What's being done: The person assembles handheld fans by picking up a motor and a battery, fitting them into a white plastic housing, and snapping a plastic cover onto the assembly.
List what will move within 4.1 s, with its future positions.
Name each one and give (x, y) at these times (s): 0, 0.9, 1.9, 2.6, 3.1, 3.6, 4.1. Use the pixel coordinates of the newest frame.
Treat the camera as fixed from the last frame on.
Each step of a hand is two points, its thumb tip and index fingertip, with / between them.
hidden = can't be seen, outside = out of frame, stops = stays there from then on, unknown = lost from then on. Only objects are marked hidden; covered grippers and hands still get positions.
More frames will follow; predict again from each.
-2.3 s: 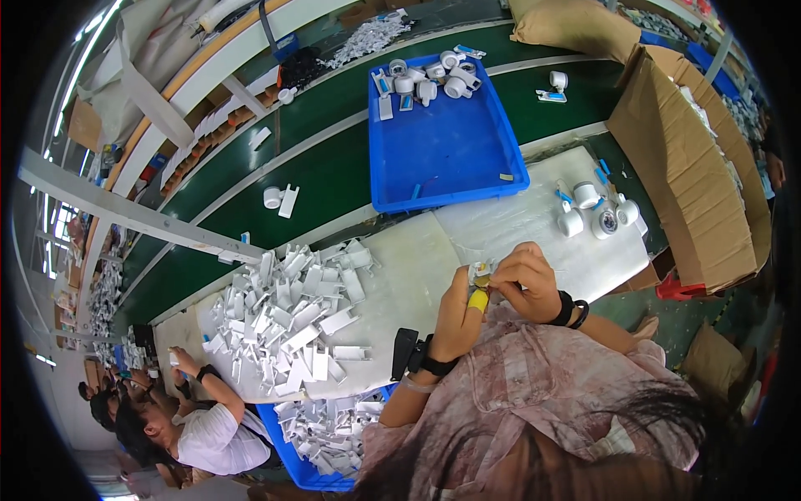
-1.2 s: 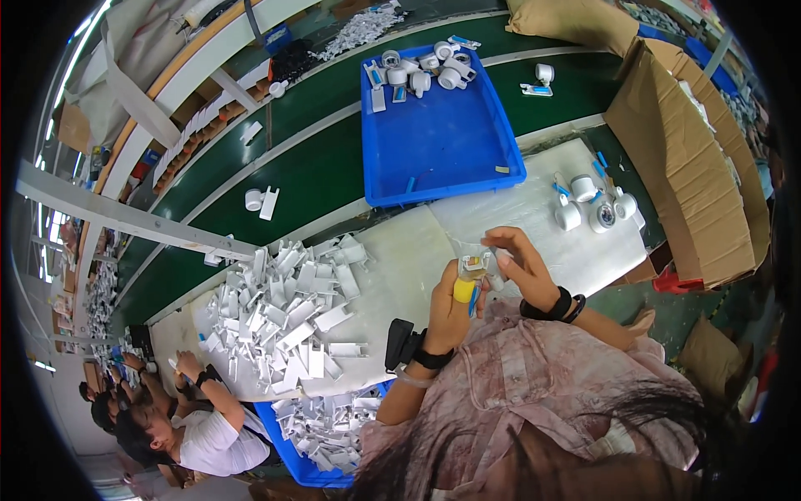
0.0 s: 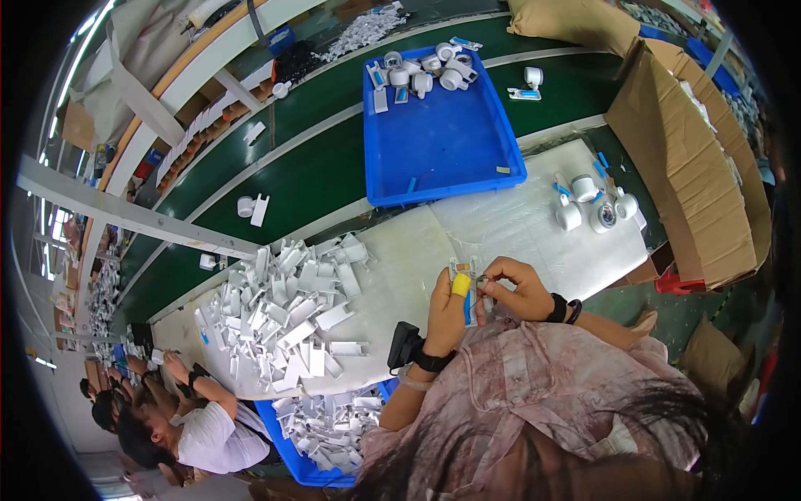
white handheld fan with blue battery: (473, 288) (481, 284) (478, 284) (487, 290) (498, 281) (488, 282) (489, 280)
left hand: (464, 279)/(469, 266) (479, 298)/(478, 280) (474, 290)/(476, 275) (466, 290)/(473, 285) (479, 289)/(484, 283) (468, 293)/(468, 289) (453, 286)/(459, 280)
right hand: (487, 290)/(485, 284) (491, 290)/(493, 283) (488, 289)/(490, 282) (493, 280)/(495, 257) (500, 278)/(501, 254) (493, 273)/(489, 251) (522, 279)/(485, 260)

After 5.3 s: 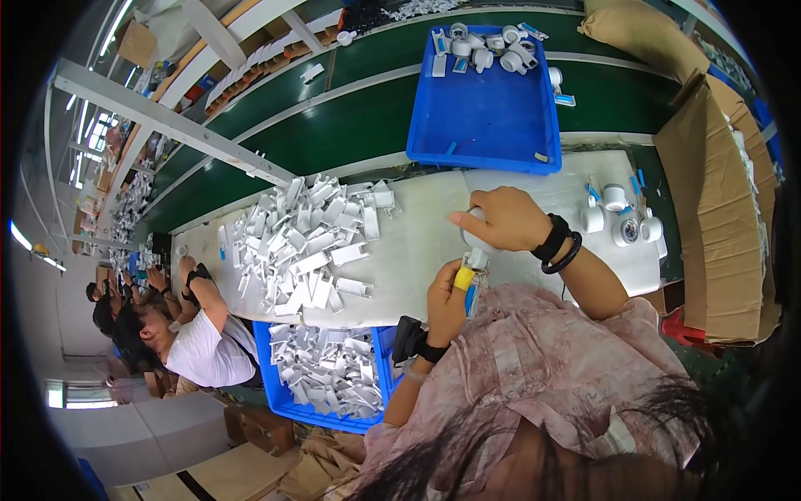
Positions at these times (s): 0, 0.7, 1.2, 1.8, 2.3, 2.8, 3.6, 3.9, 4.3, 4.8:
white handheld fan with blue battery: (477, 254) (484, 264) (478, 264) (445, 250) (410, 263) (361, 341) (364, 322) (378, 310) (416, 260) (434, 247)
white plastic handle cover: (354, 287) (354, 287) (354, 287) (354, 287) (354, 287) (354, 287) (406, 275) (429, 269) (459, 239) (491, 265)
left hand: (467, 275)/(472, 260) (472, 271)/(473, 254) (488, 255)/(478, 230) (443, 244)/(434, 223) (421, 258)/(403, 246) (346, 338)/(341, 327) (346, 319)/(345, 306) (358, 303)/(360, 289) (401, 251)/(395, 233) (424, 237)/(417, 217)
right hand: (454, 219)/(481, 216) (450, 234)/(486, 224) (443, 234)/(473, 222) (489, 232)/(468, 239) (441, 308)/(430, 261) (379, 284)/(364, 288) (407, 269)/(405, 266) (436, 282)/(431, 276) (470, 247)/(464, 254) (491, 241)/(485, 246)

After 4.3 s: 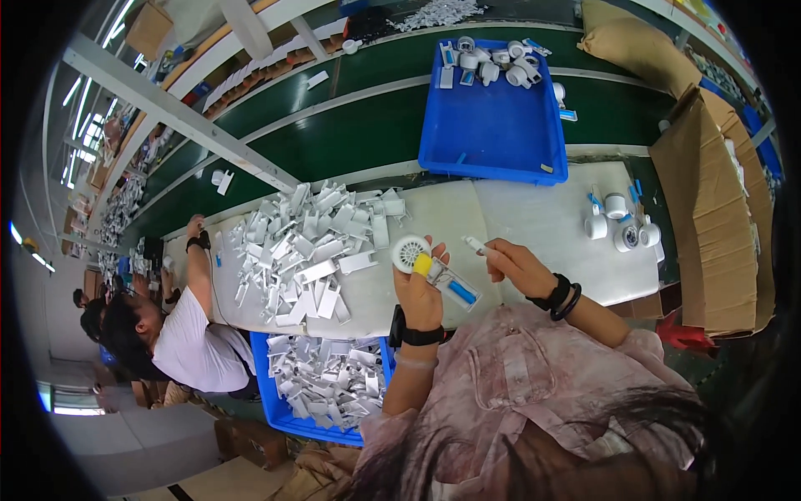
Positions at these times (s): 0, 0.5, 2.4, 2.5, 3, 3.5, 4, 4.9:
white handheld fan with blue battery: (432, 268) (453, 254) (464, 235) (464, 233) (459, 232) (450, 226) (375, 168) (347, 143)
white plastic handle cover: (477, 247) (506, 272) (488, 253) (489, 253) (483, 253) (477, 248) (386, 194) (346, 154)
white handheld fan with blue battery: (562, 103) (562, 103) (562, 103) (562, 103) (562, 103) (562, 103) (562, 103) (576, 122)
left hand: (418, 259)/(409, 242) (442, 245)/(432, 226) (469, 243)/(446, 217) (467, 242)/(444, 216) (459, 236)/(436, 209) (463, 239)/(460, 221) (380, 175)/(375, 167) (387, 163)/(376, 150)
right hand: (487, 254)/(479, 262) (505, 249)/(498, 253) (484, 263)/(490, 250) (486, 259)/(490, 248) (493, 259)/(485, 267) (486, 274)/(482, 258) (558, 190)/(555, 187) (574, 119)/(581, 116)

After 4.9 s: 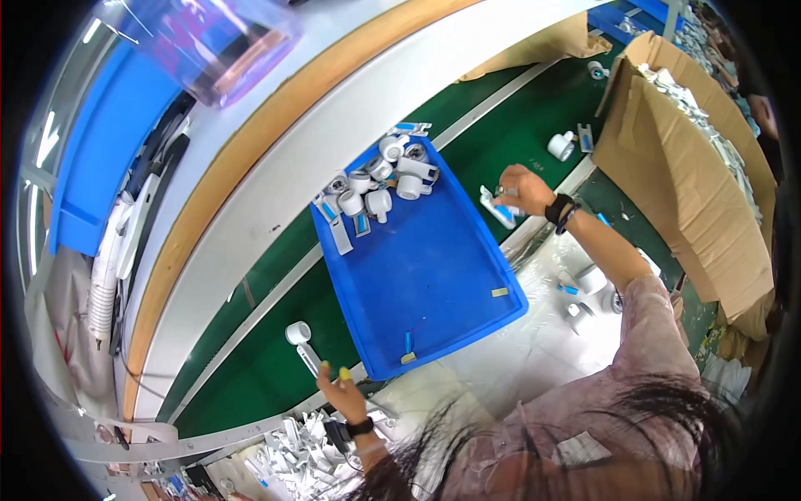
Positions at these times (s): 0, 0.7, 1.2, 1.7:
white handheld fan with blue battery: (503, 205) (528, 426) (499, 436) (504, 442)
left hand: (342, 371)/(324, 365) (515, 425)/(516, 407) (500, 440)/(499, 425) (501, 443)/(496, 422)
right hand: (498, 201)/(504, 189) (539, 440)/(538, 436) (525, 419)/(521, 417) (523, 440)/(520, 441)

